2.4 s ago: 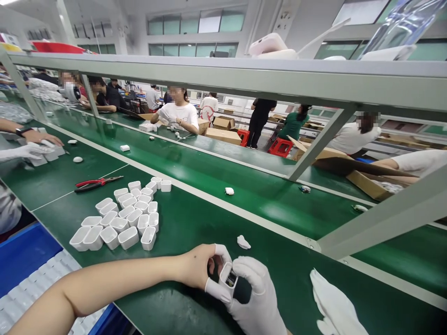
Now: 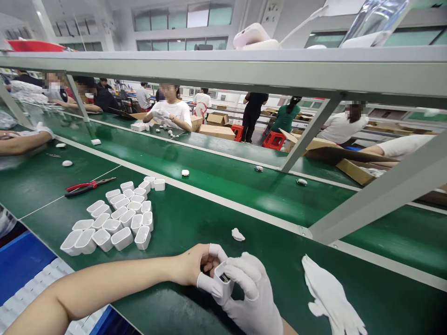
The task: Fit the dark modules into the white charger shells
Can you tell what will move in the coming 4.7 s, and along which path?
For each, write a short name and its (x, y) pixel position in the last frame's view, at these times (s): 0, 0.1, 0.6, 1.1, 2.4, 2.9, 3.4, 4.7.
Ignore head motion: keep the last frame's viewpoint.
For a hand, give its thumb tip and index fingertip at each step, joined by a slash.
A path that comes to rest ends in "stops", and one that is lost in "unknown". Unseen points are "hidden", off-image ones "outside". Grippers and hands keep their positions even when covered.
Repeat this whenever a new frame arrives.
white charger shell: (223, 284) (223, 283) (222, 286) (221, 283) (225, 266) (224, 263) (232, 250) (235, 288)
dark module: (224, 277) hidden hidden hidden hidden hidden (222, 242) hidden
left hand: (222, 309)/(223, 271) (222, 310)/(221, 271) (220, 316)/(221, 275) (218, 316)/(222, 271) (225, 288)/(231, 252) (225, 280)/(228, 246) (226, 249)/(225, 246) (206, 297)/(223, 299)
right hand: (224, 271)/(224, 270) (224, 272)/(221, 272) (223, 277)/(220, 285) (225, 279)/(223, 281) (231, 256)/(227, 241) (231, 255)/(228, 239) (237, 253)/(228, 237) (243, 288)/(240, 280)

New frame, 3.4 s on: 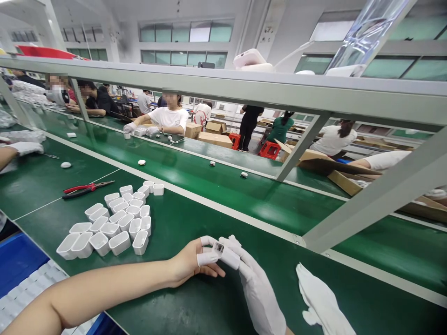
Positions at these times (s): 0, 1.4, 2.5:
white charger shell: (228, 256) (232, 292) (223, 257)
left hand: (223, 255)/(222, 251) (203, 302)/(220, 304) (216, 267)/(218, 246)
right hand: (233, 259)/(225, 242) (239, 293)/(236, 284) (223, 265)/(224, 252)

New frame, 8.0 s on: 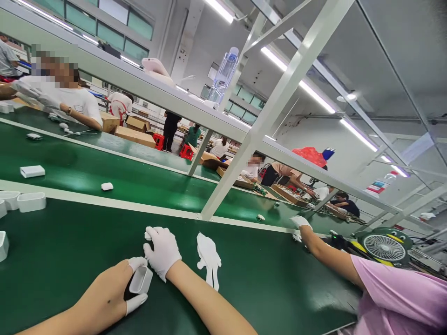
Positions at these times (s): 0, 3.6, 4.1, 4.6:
white charger shell: (140, 281) (139, 262) (141, 263) (133, 263)
left hand: (136, 288)/(144, 272) (134, 278)/(147, 251) (134, 282)/(144, 256) (121, 279)/(148, 252)
right hand: (146, 246)/(145, 233) (217, 212)/(221, 212) unknown

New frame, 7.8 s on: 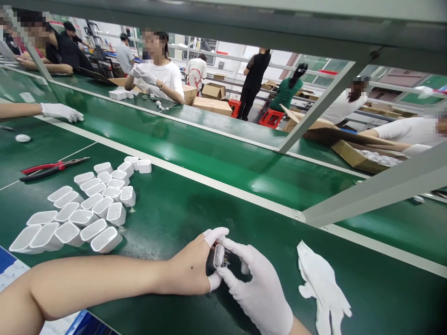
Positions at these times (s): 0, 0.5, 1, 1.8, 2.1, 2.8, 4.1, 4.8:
white charger shell: (218, 257) (217, 257) (219, 259) (217, 258) (218, 258) (219, 269) (216, 266) hidden
dark module with white cap: (223, 257) (223, 257) (225, 257) (225, 260) (226, 258) (228, 269) (227, 271) (230, 289)
left hand: (218, 273)/(229, 233) (219, 270)/(233, 234) (219, 268)/(234, 237) (220, 272)/(229, 230) (223, 274)/(229, 228) (226, 286)/(237, 244) (224, 282)/(232, 254) (225, 297)/(237, 271)
right hand: (226, 263)/(220, 241) (225, 264)/(229, 235) (220, 259)/(218, 237) (222, 264)/(220, 243) (220, 260)/(220, 240) (220, 270)/(220, 253) (229, 280)/(235, 256) (232, 293)/(234, 277)

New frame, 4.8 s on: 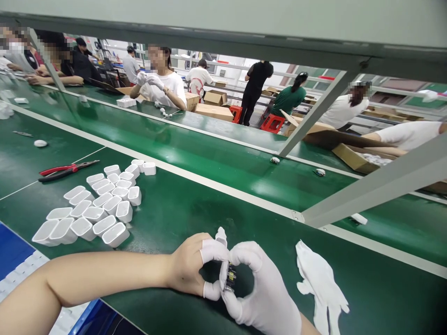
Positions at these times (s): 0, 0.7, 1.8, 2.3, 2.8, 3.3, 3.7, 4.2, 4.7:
dark module with white cap: (228, 276) (228, 273) (229, 272) (231, 267) (229, 264) (228, 263) (230, 260) (238, 239) (227, 246)
left hand: (225, 285)/(235, 260) (231, 297)/(233, 257) (231, 298)/(231, 254) (230, 285)/(234, 246) (227, 281)/(230, 241) (227, 279)/(231, 241) (227, 274)/(233, 229) (221, 262)/(229, 225) (218, 262)/(221, 244)
right hand: (230, 281)/(232, 265) (220, 282)/(225, 254) (221, 279)/(235, 256) (219, 273)/(234, 256) (218, 270)/(235, 252) (222, 270)/(233, 255) (221, 266)/(231, 239) (235, 247)/(240, 227) (225, 251)/(227, 231)

